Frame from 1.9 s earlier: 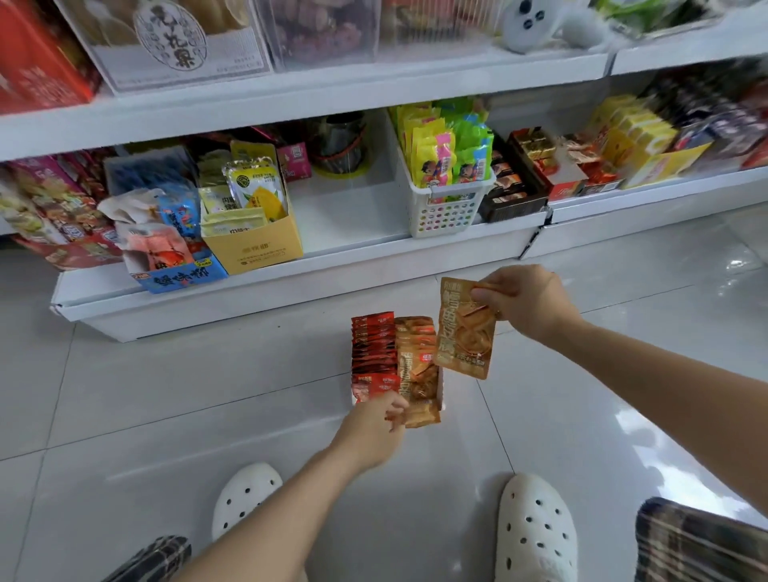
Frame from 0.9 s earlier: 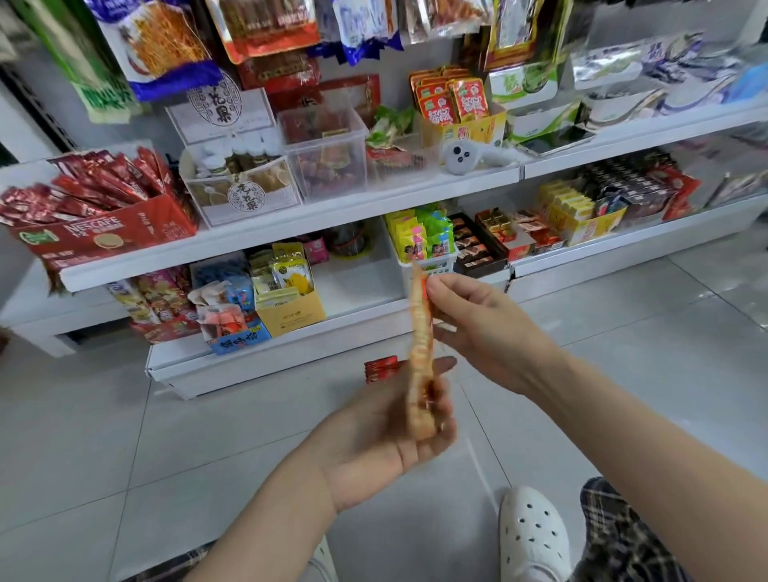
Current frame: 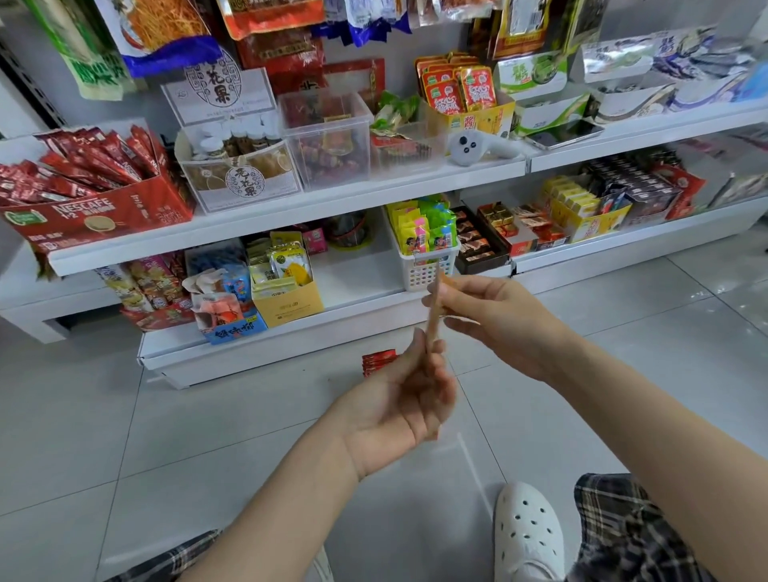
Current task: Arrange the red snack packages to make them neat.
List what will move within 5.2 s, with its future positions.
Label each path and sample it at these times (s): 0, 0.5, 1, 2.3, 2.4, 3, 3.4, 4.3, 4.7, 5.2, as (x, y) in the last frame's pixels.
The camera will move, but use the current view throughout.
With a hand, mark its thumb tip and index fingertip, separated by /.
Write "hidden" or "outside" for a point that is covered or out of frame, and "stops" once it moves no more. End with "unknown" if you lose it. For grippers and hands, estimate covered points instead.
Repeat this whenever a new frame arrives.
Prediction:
brown snack packet: (433, 322) (422, 370) (417, 406) hidden hidden hidden hidden hidden hidden hidden
brown snack packet: hidden hidden hidden (415, 390) (414, 388) (444, 355) (444, 356) (457, 330) (440, 337) (461, 337)
left hand: (429, 340)/(454, 348) (381, 379)/(395, 370) (406, 457)/(418, 432) (406, 445)/(421, 426) (406, 442)/(421, 429) (420, 381)/(408, 363) (422, 391)/(432, 363) (442, 351)/(450, 340) (427, 348)/(421, 340) (445, 334)/(456, 328)
right hand: (438, 291)/(424, 296) (446, 352)/(444, 353) (437, 404)/(434, 413) (424, 392)/(422, 390) (424, 380)/(423, 380) (453, 321)/(452, 321) (460, 292)/(448, 300) (459, 255)/(426, 265) (468, 289)/(458, 282) (482, 271)/(452, 261)

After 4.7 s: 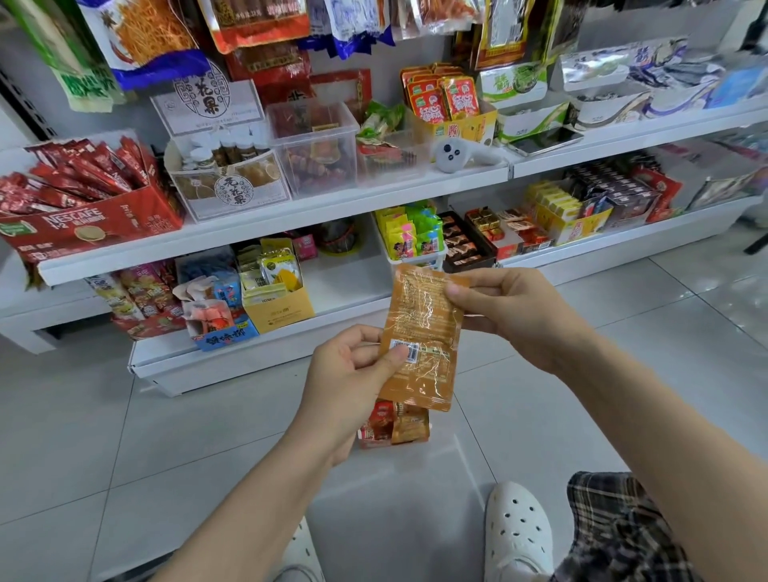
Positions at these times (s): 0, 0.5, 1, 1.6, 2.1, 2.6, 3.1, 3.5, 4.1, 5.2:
brown snack packet: (421, 338) (440, 338) (425, 349) (409, 400) (406, 419) hidden hidden hidden hidden hidden
brown snack packet: hidden hidden hidden hidden hidden (406, 395) (405, 387) (422, 363) (397, 357) (408, 321)
left hand: (408, 349)/(403, 342) (424, 335)/(436, 329) (386, 365)/(388, 346) (395, 451)/(402, 424) (396, 445)/(401, 414) (395, 433)/(407, 416) (392, 441)/(411, 420) (405, 433)/(403, 408) (384, 395)/(389, 359) (390, 331)/(391, 323)
right hand: (447, 292)/(438, 286) (458, 274)/(431, 265) (442, 318)/(449, 325) (428, 403)/(423, 404) (422, 425)/(416, 424) (421, 392)/(412, 384) (414, 368)/(414, 369) (430, 334)/(430, 334) (411, 309)/(410, 320) (423, 296)/(412, 292)

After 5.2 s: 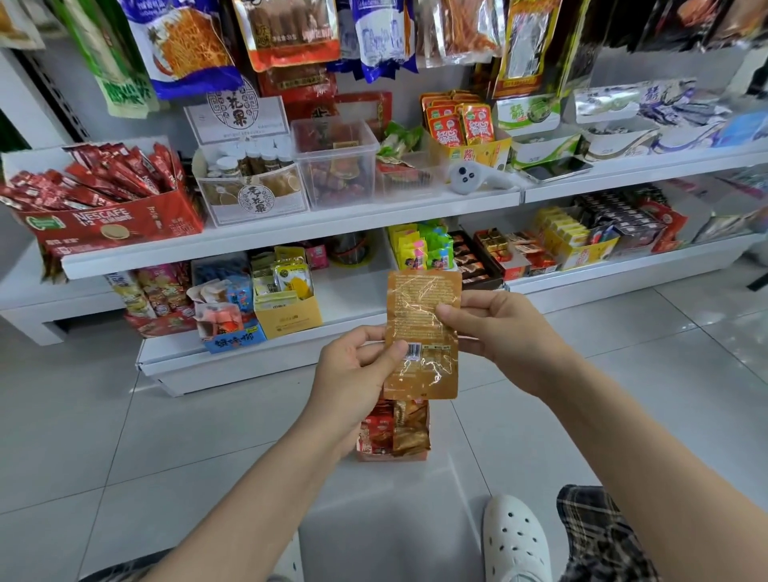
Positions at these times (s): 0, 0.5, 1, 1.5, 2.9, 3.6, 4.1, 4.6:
brown snack packet: (422, 335) (413, 339) (404, 341) (430, 388) hidden hidden hidden hidden
brown snack packet: hidden hidden hidden hidden hidden hidden (410, 392) (435, 372)
left hand: (405, 343)/(406, 336) (428, 352)/(450, 352) (388, 352)/(384, 347) (379, 452)/(385, 430) (393, 455)/(406, 434) (400, 463)/(409, 436) (403, 452)/(418, 422) (404, 403)/(396, 390)
right hand: (438, 311)/(428, 307) (417, 309)/(396, 314) (432, 295)/(417, 302) (453, 378)/(445, 387) (420, 408)/(412, 387) (426, 427)/(420, 419) (424, 374)/(425, 377) (448, 341)/(447, 342)

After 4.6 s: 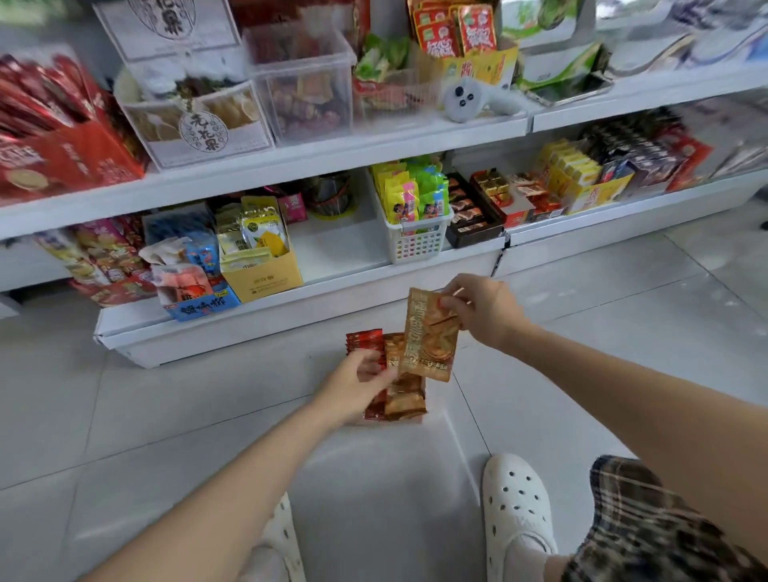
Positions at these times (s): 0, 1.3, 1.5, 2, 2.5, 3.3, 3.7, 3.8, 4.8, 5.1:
brown snack packet: (431, 335) (431, 330) (424, 327) (443, 301) (438, 297) (436, 302) (438, 304) (435, 309) (402, 389) (400, 398)
left hand: (397, 371)/(387, 356) (391, 355)/(403, 335) (386, 355)/(398, 335) (452, 319)/(480, 331) (417, 320)/(417, 315) (409, 316)/(411, 309) (405, 320)/(413, 310) (399, 322)/(409, 310) (387, 428)/(393, 408) (382, 414)/(388, 384)
right hand: (446, 298)/(445, 300) (448, 279)/(449, 289) (448, 294)/(445, 278) (447, 271)/(425, 256) (480, 259)/(464, 265) (499, 200)/(449, 233) (471, 254)/(460, 251) (465, 265)/(462, 264) (416, 385)/(405, 386) (418, 401)/(402, 397)

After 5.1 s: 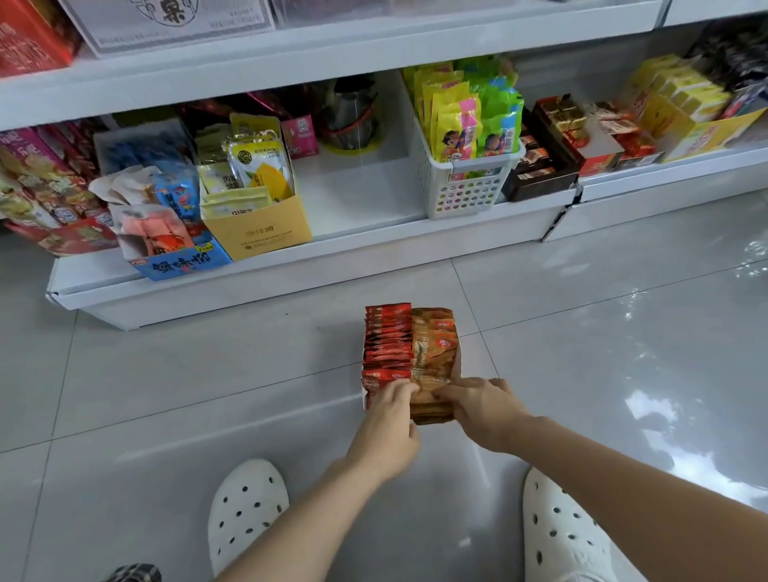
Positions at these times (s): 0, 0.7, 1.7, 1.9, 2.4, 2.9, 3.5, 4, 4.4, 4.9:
brown snack packet: hidden (433, 348) (538, 320) (547, 424) (577, 433) (661, 471) (572, 335) (601, 392) (579, 337) (554, 349)
left hand: (411, 414)/(418, 376) (432, 423)/(448, 382) (454, 382)/(541, 381) (527, 509)/(519, 434) (522, 579)/(579, 483) unknown
right hand: (456, 398)/(432, 389) (441, 357)/(441, 344) (627, 231)/(620, 229) (665, 262)/(629, 292) (673, 251)/(596, 306) (728, 207)/(614, 248) (654, 257)/(611, 247) (734, 264)/(568, 249) (767, 194)/(646, 210) (653, 247)/(623, 219)

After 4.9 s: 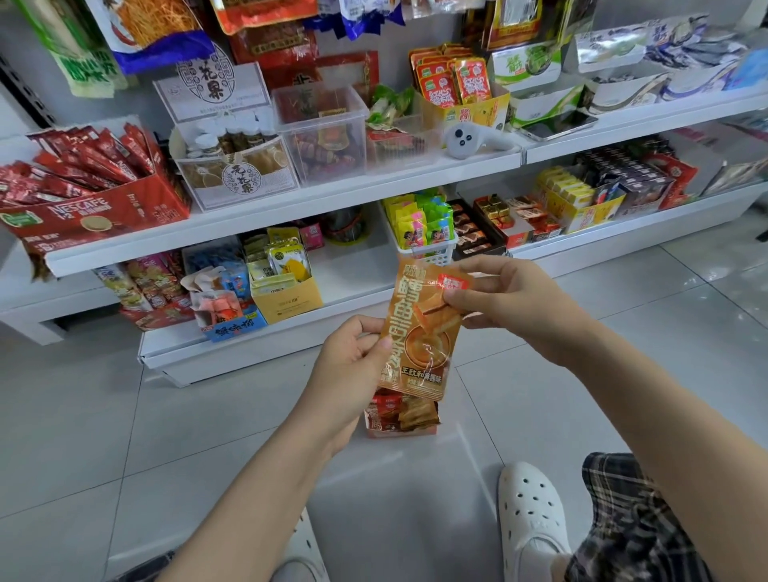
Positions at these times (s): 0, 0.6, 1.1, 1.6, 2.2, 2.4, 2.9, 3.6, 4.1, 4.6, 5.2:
brown snack packet: (424, 330) (422, 365) (415, 392) (415, 406) hidden hidden hidden hidden hidden hidden hidden
brown snack packet: hidden hidden hidden hidden hidden hidden (415, 374) (426, 350) (424, 349) (426, 332) (424, 324)
left hand: (388, 336)/(398, 330) (406, 442)/(405, 401) (402, 432)/(402, 406) (409, 427)/(407, 389) (410, 435)/(419, 398) (409, 439)/(418, 400) (411, 435)/(421, 402) (423, 421)/(419, 405) (422, 371)/(427, 340) (405, 332)/(429, 323) (403, 324)/(407, 319)
right hand: (442, 290)/(439, 281) (441, 354)/(440, 361) (435, 399)/(417, 393) (431, 415)/(419, 412) (424, 379)/(422, 369) (423, 382)/(420, 384) (432, 373)/(429, 360) (437, 331)/(442, 335) (443, 298)/(440, 309) (455, 277)/(441, 296) (445, 280)/(425, 291)

